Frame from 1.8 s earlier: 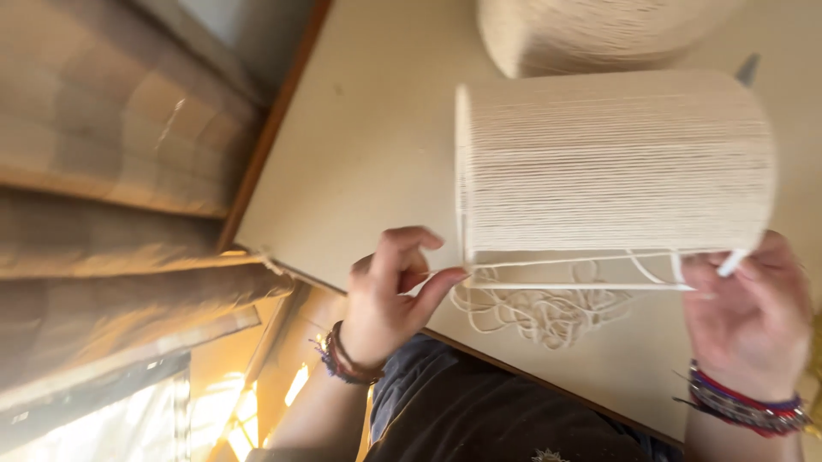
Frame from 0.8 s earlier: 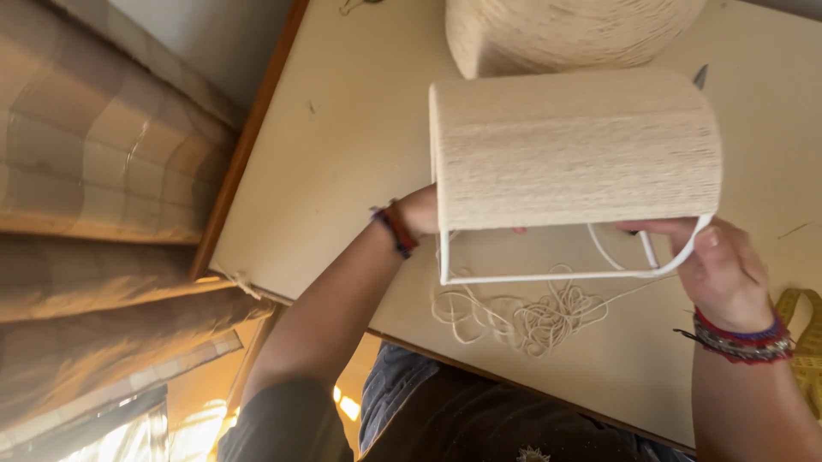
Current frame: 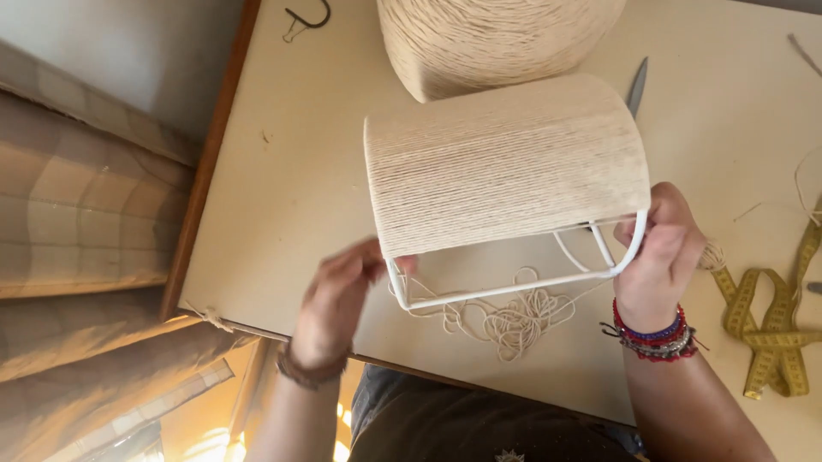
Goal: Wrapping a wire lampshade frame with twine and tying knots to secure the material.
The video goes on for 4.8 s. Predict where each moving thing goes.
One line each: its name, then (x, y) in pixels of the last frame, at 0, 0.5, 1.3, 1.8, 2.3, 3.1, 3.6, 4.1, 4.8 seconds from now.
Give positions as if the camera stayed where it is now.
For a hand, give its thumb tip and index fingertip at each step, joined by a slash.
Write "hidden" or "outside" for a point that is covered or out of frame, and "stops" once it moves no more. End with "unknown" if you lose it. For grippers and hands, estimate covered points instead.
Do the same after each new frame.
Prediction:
twine-wrapped wire lampshade frame: (505, 184) (507, 196) (496, 188) (482, 194) (468, 194) (469, 199) stops
loose length of cream twine: (507, 318) (527, 325) (594, 317) (594, 328) (613, 323) (610, 312) (621, 303) (611, 306) (629, 305)
left hand: (365, 259)/(399, 266) (395, 286)/(417, 300) (622, 259)/(651, 223) (603, 271)/(631, 235) (589, 291)/(616, 258) (590, 301)/(613, 268) (592, 306)/(618, 271) (594, 306)/(619, 273) (594, 311)/(618, 279)
right hand: (664, 216)/(629, 238) (689, 215)/(667, 232) (697, 363)/(689, 364) (633, 314)/(635, 275) (708, 359)/(701, 359) (721, 348)/(683, 344) (707, 318)/(674, 299) (597, 309)/(602, 274) (616, 314)/(634, 293)

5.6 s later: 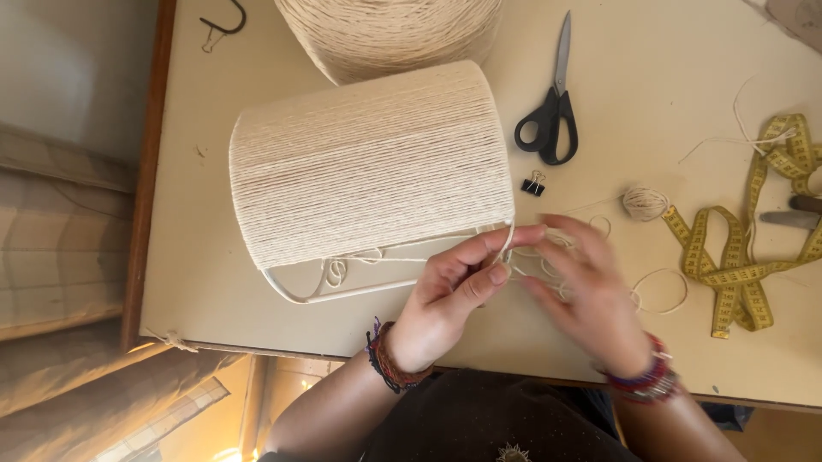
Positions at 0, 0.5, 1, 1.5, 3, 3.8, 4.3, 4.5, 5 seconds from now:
twine-wrapped wire lampshade frame: (371, 178) (372, 181) (374, 182) (401, 182) (400, 179) (456, 158) (438, 162) (433, 154) (418, 160)
loose length of cream twine: (552, 261) (576, 274) (535, 268) (469, 271) (491, 291) (412, 320) (478, 293) (477, 275) (377, 262)
left hand: (505, 267)/(533, 230) (504, 271)/(532, 237) (528, 282)/(535, 241) (334, 318)/(353, 306) (281, 292)/(299, 294) (275, 278)/(281, 272) (327, 219)/(345, 201) (348, 196)/(365, 174) (328, 203)/(348, 159)
right hand: (530, 276)/(530, 242) (629, 276)/(630, 256) (514, 255)/(484, 247) (532, 242)/(518, 260) (535, 202)/(521, 251) (571, 209)/(557, 217) (548, 204)/(517, 203) (539, 199)/(504, 191) (507, 220)/(488, 204)

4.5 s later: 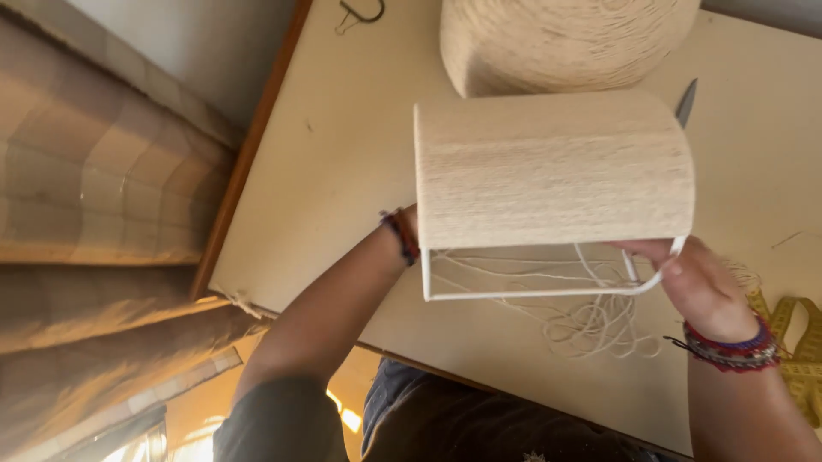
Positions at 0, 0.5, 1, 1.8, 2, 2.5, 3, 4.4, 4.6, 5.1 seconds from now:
twine-wrapped wire lampshade frame: (552, 190) (541, 192) (544, 215) (557, 233) (550, 212) (561, 216) (558, 216) (555, 215) (570, 214) (560, 213)
loose length of cream twine: (588, 318) (510, 286) (514, 307) (709, 327) (672, 335) (674, 325) (641, 311) (696, 348) (687, 351) (677, 347)
left hand: (471, 212)/(487, 194) (482, 219)/(493, 179) (436, 308)/(444, 324) (683, 306)/(735, 288) (687, 300)/(708, 253) (688, 325)/(707, 264) (682, 336)/(708, 273) (719, 387)/(698, 264) (715, 378)/(720, 273) (715, 371)/(699, 256)
right hand: (663, 260)/(616, 241) (624, 272)/(605, 251) (704, 272)/(679, 281) (747, 383)/(738, 372) (751, 396)/(734, 394) (673, 309)/(665, 287) (731, 365)/(726, 373) (747, 406)/(707, 429) (678, 363)/(685, 362) (681, 350)/(658, 339)

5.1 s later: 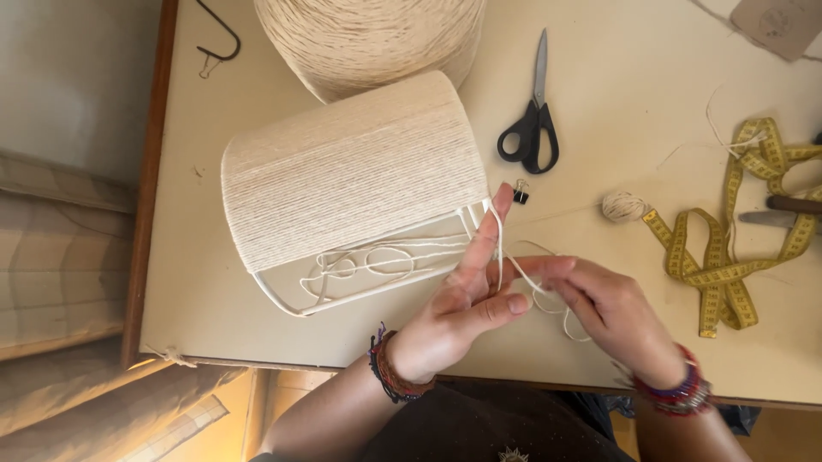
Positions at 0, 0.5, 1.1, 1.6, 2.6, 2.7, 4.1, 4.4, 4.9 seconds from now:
twine-wrapped wire lampshade frame: (356, 189) (354, 185) (355, 185) (355, 183) (354, 185) (354, 184) (353, 184) (354, 192) (367, 204)
loose length of cream twine: (529, 282) (522, 279) (512, 267) (515, 268) (512, 268) (519, 273) (535, 278) (542, 279) (508, 271)
left hand: (524, 298)/(502, 194) (523, 295)/(501, 194) (519, 297)/(501, 197) (519, 293)/(504, 191) (517, 296)/(505, 197) (517, 296)/(505, 197) (512, 296)/(493, 208) (520, 306)/(500, 218) (518, 296)/(503, 231)
right hand: (557, 284)/(537, 279) (536, 293)/(531, 292) (522, 282)/(513, 276) (526, 289)/(514, 274) (524, 284)/(513, 275) (529, 282)/(518, 272) (555, 284)/(563, 282) (555, 235)/(526, 223) (497, 261)/(488, 266)

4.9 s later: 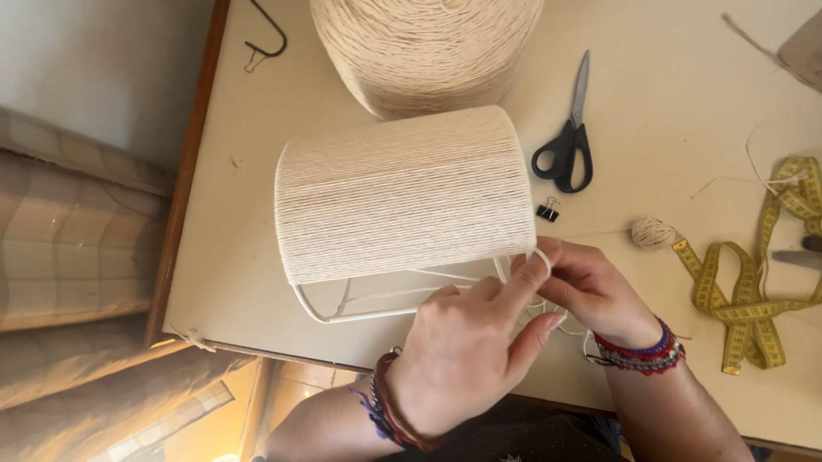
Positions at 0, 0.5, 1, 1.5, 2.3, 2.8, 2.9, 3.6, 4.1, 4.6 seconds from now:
twine-wrapped wire lampshade frame: (405, 209) (412, 214) (413, 212) (438, 212) (478, 194) (445, 194) (441, 198) (418, 197) (419, 201) (419, 211)
loose length of cream twine: (546, 289) (503, 302) (533, 299) (461, 316) (445, 311) (461, 291) (448, 281) (450, 278) (451, 278) (569, 287)
left hand: (555, 314)/(544, 249) (465, 325)/(499, 303) (535, 358)/(551, 303) (314, 325)/(339, 331) (317, 274)/(330, 273) (421, 228)/(434, 227) (419, 222)/(434, 221) (323, 298)/(355, 308) (346, 307)/(340, 321) (518, 265)/(576, 237)
right hand: (530, 277)/(521, 281) (529, 293)/(515, 295) (535, 287)/(525, 262) (552, 284)/(542, 257) (579, 251)/(555, 245) (549, 231)/(504, 227) (549, 235)/(515, 233) (550, 241)/(546, 234) (583, 238)/(567, 229) (607, 329)/(604, 316)

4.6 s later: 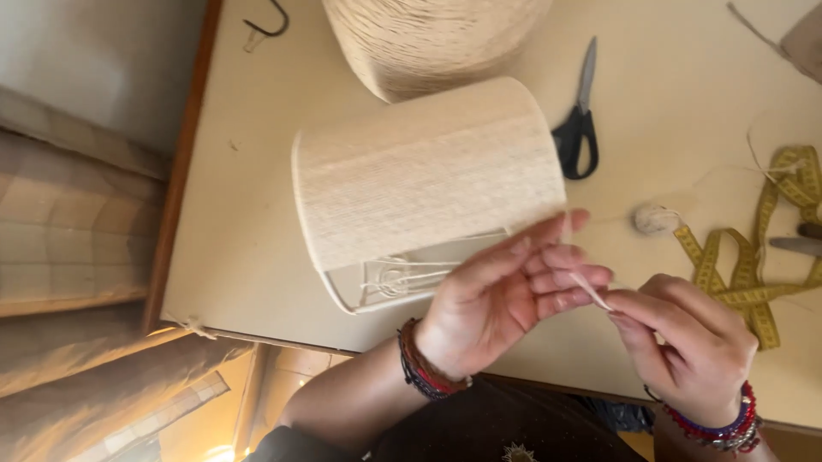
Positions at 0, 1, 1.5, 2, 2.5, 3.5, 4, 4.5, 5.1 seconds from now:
twine-wrapped wire lampshade frame: (429, 193) (416, 175) (417, 178) (417, 184) (420, 191) (482, 174) (482, 166) (467, 179) (433, 173)
loose length of cream twine: (578, 269) (585, 267) (563, 263) (590, 255) (482, 269) (380, 296) (431, 258) (456, 257) (479, 236)
left hand: (531, 246)/(586, 219) (529, 254)/(555, 196) (534, 258)/(555, 198) (541, 277)/(558, 216) (447, 289)/(472, 267) (311, 273)/(315, 264) (396, 230)/(416, 238) (378, 214)/(397, 202) (328, 267)/(355, 281)
right hand: (613, 311)/(611, 298) (697, 264)/(679, 264) (556, 265)/(551, 233) (607, 254)/(597, 224) (539, 256)/(529, 261) (588, 234)/(572, 251) (561, 225)/(548, 214) (541, 247)/(550, 236) (596, 188)/(583, 211)

